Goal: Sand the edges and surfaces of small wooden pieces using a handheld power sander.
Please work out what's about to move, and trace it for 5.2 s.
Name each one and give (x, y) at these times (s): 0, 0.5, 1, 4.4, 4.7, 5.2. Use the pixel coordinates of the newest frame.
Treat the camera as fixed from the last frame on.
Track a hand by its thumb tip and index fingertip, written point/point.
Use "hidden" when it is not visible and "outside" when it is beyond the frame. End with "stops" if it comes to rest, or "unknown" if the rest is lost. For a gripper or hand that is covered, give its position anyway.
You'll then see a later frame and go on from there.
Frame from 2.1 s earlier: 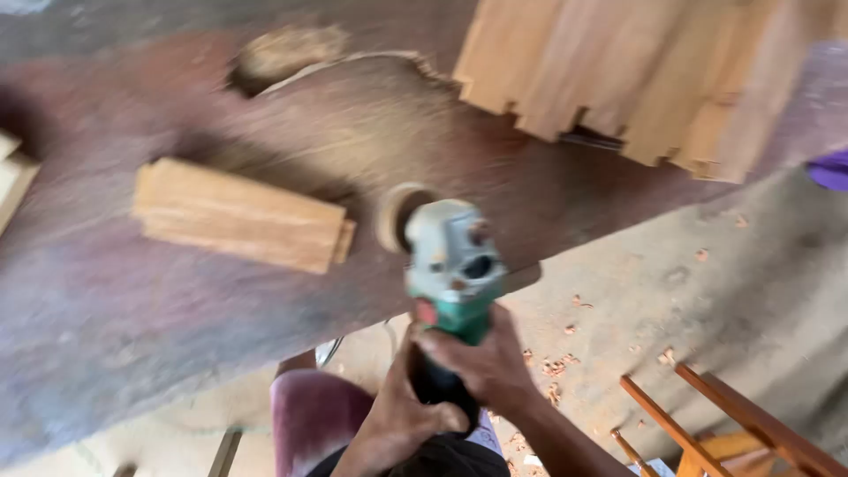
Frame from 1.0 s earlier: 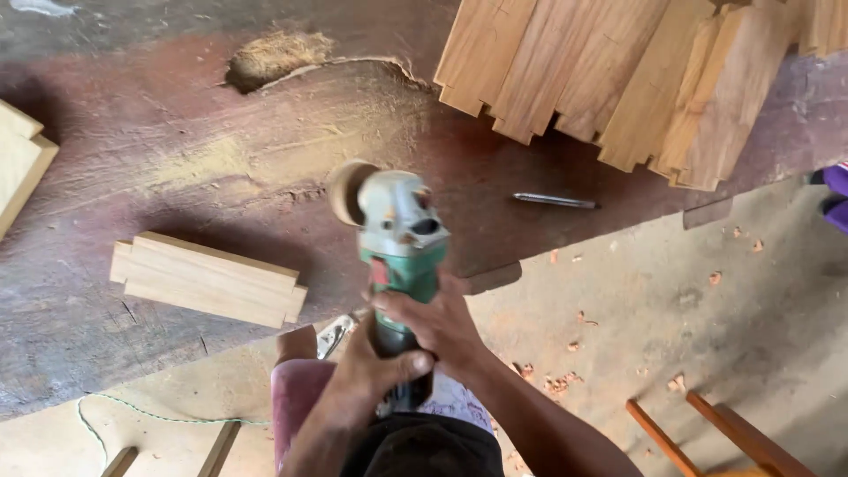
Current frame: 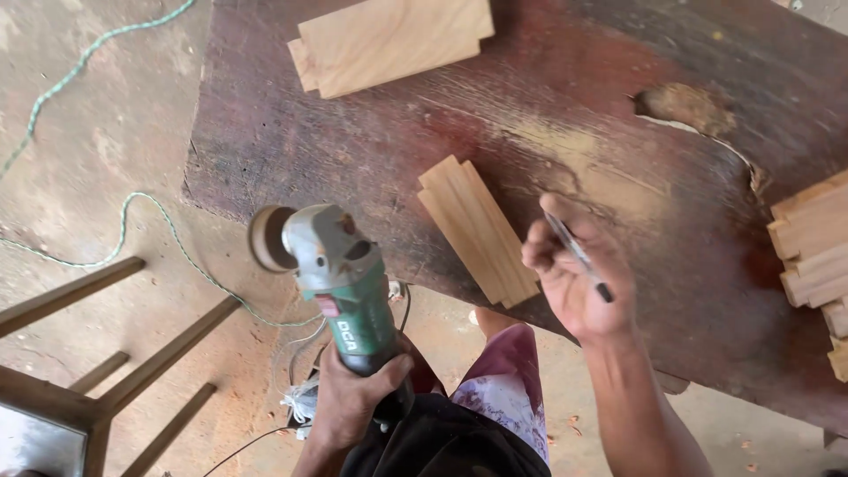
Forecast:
green and grey power sander: (342, 285) (290, 280) (282, 260) (596, 345) (759, 475) outside
silver pen with black end: (578, 254) (499, 220) (495, 228) outside hidden hidden
small wooden piece with tenons: (811, 223) (811, 223) (811, 223) (811, 223) (811, 223) (809, 186)
left hand: (409, 364)/(396, 343) (361, 345)/(354, 319) (357, 330)/(347, 304) (583, 455)/(571, 406) outside (805, 255)/(789, 202)
right hand: (570, 233)/(551, 209) (475, 185)/(485, 189) (467, 185)/(486, 212) outside outside/(729, 461) outside/(771, 474)

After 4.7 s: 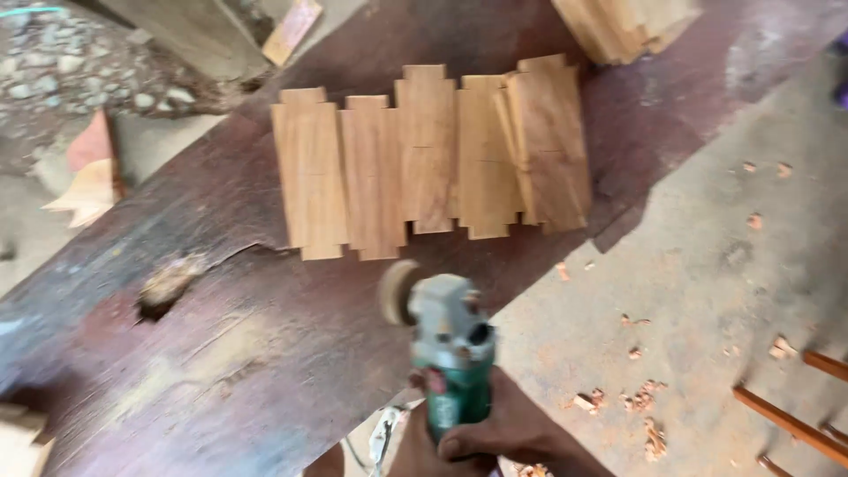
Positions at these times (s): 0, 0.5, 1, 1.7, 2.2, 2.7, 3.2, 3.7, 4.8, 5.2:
green and grey power sander: (450, 351) (510, 309) (434, 319) (306, 394) (302, 401) (299, 406) (264, 443) (253, 467) (339, 408) (308, 427)
small wooden piece with tenons: (309, 172) (297, 159) (262, 309) (213, 405) (178, 439) outside outside outside (185, 459) (175, 460)
left hand: (479, 436)/(468, 392) (310, 223)/(256, 226) (199, 369)/(193, 350) (228, 476)/(138, 456) outside/(139, 464) outside/(149, 464) outside outside outside/(232, 460) outside/(229, 462)
right hand: (447, 446)/(425, 368) (475, 367)/(475, 328) (417, 378)/(420, 342) (308, 444)/(312, 406) (312, 452)/(313, 418) (311, 456)/(308, 426) outside/(313, 456) outside (347, 466)/(346, 435) outside/(320, 459)

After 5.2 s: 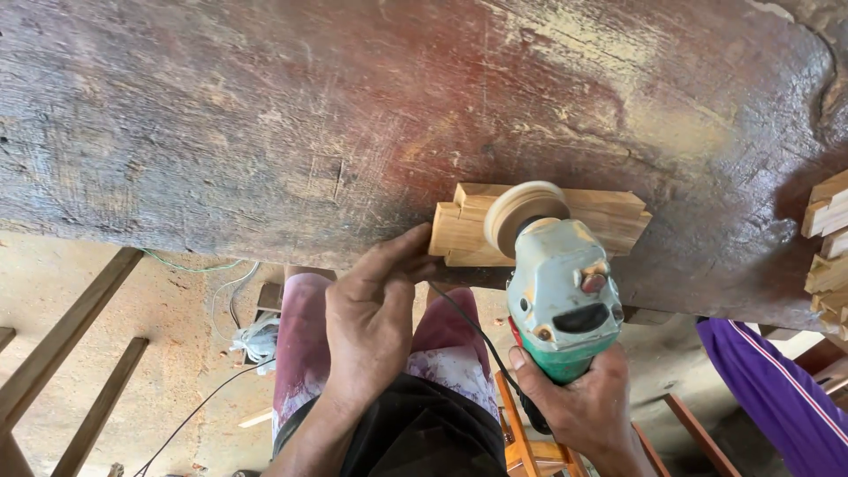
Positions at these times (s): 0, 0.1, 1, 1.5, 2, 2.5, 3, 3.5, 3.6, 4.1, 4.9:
green and grey power sander: (562, 302) (552, 300) (524, 306) (558, 309) (593, 312) (615, 316) (590, 334) (563, 330) (558, 329) (517, 327) (584, 333)
small wooden piece with tenons: (541, 225) (537, 222) (553, 236) (559, 239) (566, 241) (553, 240) (596, 238) (620, 242) (614, 245) (579, 244) (623, 250)
left hand: (399, 271)/(422, 230) (398, 274)/(422, 229) (425, 266)/(418, 239) (426, 265)/(415, 240) (428, 263)/(413, 243) (425, 264)/(408, 245) (441, 266)/(439, 209) (432, 221)/(458, 217) (431, 218)/(460, 210) (437, 213)/(468, 211) (493, 269)/(478, 211)
right hand: (518, 358)/(529, 334) (508, 359)/(521, 331) (495, 366)/(500, 338) (529, 364)/(533, 337) (563, 362)/(565, 338) (581, 358)/(579, 335) (554, 377)/(557, 359) (523, 379)/(532, 352) (519, 378)/(527, 353) (489, 384)/(495, 352) (551, 379)/(557, 356)

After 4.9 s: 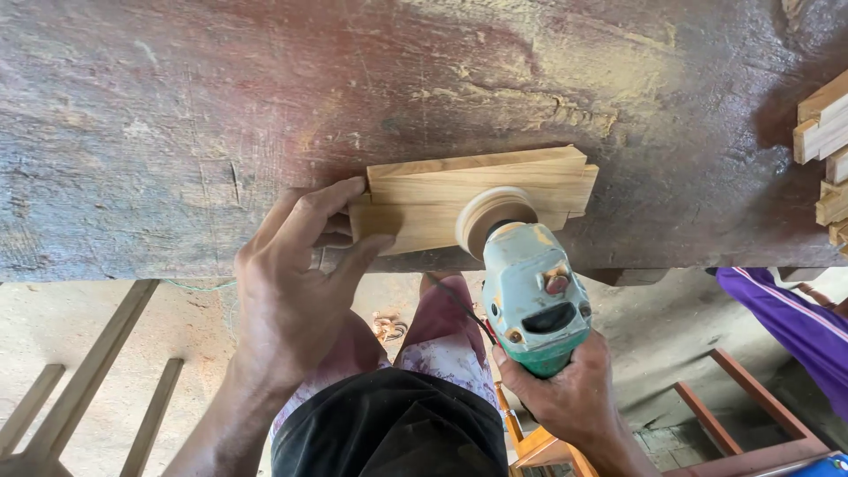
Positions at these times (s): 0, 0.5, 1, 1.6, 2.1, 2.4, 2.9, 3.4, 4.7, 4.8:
green and grey power sander: (533, 299) (580, 292) (640, 290) (564, 279) (504, 279) (458, 287) (507, 283) (532, 279) (617, 276) (646, 270)
small wooden piece with tenons: (470, 200) (472, 203) (466, 202) (465, 194) (437, 179) (431, 183) (464, 195) (461, 198) (451, 198) (459, 192)
left hand: (388, 243)/(352, 182) (375, 242)/(356, 185) (371, 242)/(349, 188) (263, 212)/(325, 185) (213, 208)/(315, 176) (180, 212)/(312, 177) (264, 220)/(333, 194) (370, 237)/(332, 184) (353, 238)/(327, 189) (357, 230)/(328, 176)
right hand: (498, 354)/(506, 329) (538, 342)/(545, 317) (587, 332)/(601, 307) (515, 336)/(530, 304) (461, 340)/(478, 301) (428, 358)/(432, 327) (470, 348)/(478, 323) (494, 337)/(502, 310) (573, 325)/(579, 302) (594, 318)/(610, 293)

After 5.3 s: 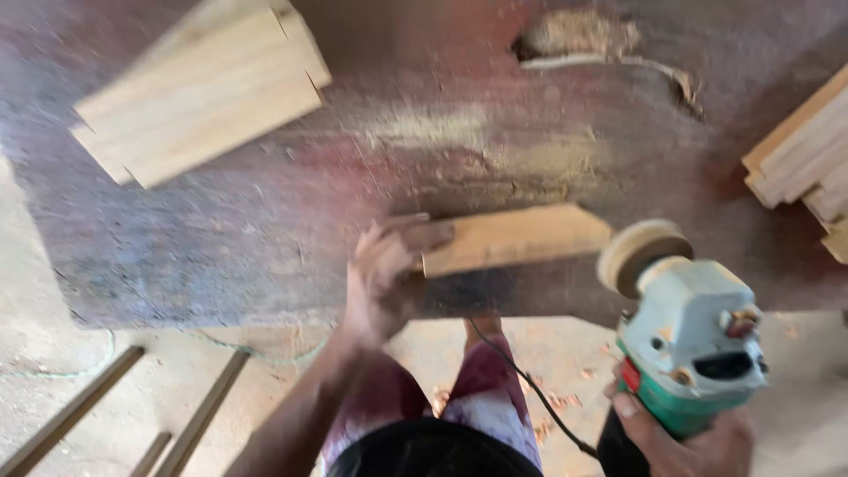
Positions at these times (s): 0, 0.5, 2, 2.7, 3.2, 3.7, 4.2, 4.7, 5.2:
green and grey power sander: (689, 347) (607, 346) (548, 348) (600, 350) (651, 348) (711, 348) (551, 348) (636, 345) (733, 337)
small wooden piece with tenons: (504, 238) (515, 245) (521, 245) (511, 250) (502, 250) (507, 249) (497, 248) (497, 249) (503, 240)
left hand: (436, 266)/(441, 240) (427, 259)/(449, 231) (423, 265)/(444, 236) (422, 256)/(450, 234) (423, 254)/(453, 233) (429, 255)/(453, 231) (409, 259)/(443, 236) (419, 253)/(446, 231) (373, 229)/(398, 236)
right hand: (627, 400)/(645, 357) (565, 407)/(573, 382) (513, 411)/(536, 362) (561, 408)/(580, 372) (608, 401)/(616, 376) (651, 393)/(660, 364) (538, 401)/(558, 338) (597, 398)/(612, 367) (673, 383)/(687, 353)

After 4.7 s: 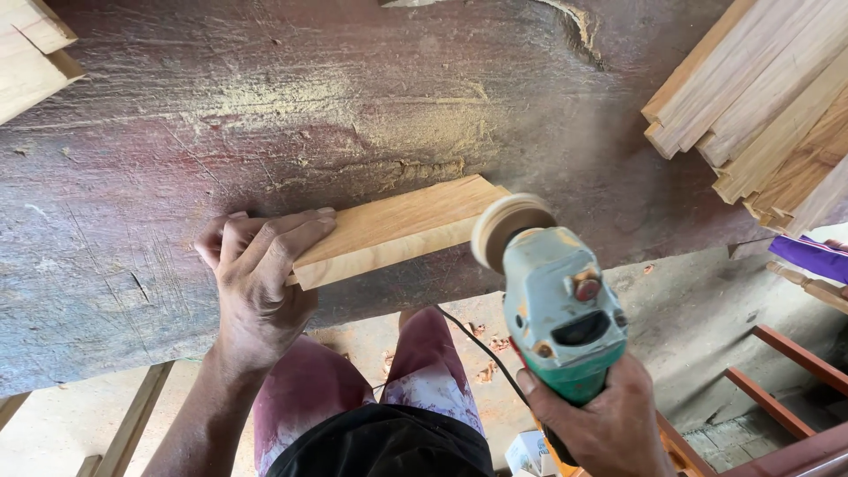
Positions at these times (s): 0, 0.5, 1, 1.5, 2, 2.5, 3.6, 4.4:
green and grey power sander: (562, 314) (659, 289) (585, 319) (535, 321) (485, 327) (464, 328) (592, 301) (533, 326)
small wooden piece with tenons: (401, 229) (407, 218) (438, 230) (442, 229) (448, 220) (444, 220) (442, 227) (454, 225)
left hand: (304, 253)/(326, 224) (234, 235)/(283, 232) (330, 252)/(356, 229) (336, 262)/(349, 230) (345, 262)/(344, 232) (343, 266)/(342, 232) (342, 245)/(367, 223) (344, 259)/(360, 227)
right hand: (526, 378)/(540, 340) (603, 346)/(616, 311) (544, 381)/(569, 331) (498, 391)/(516, 346) (455, 403)/(471, 357) (438, 407)/(448, 368) (552, 362)/(558, 334) (502, 395)/(512, 347)

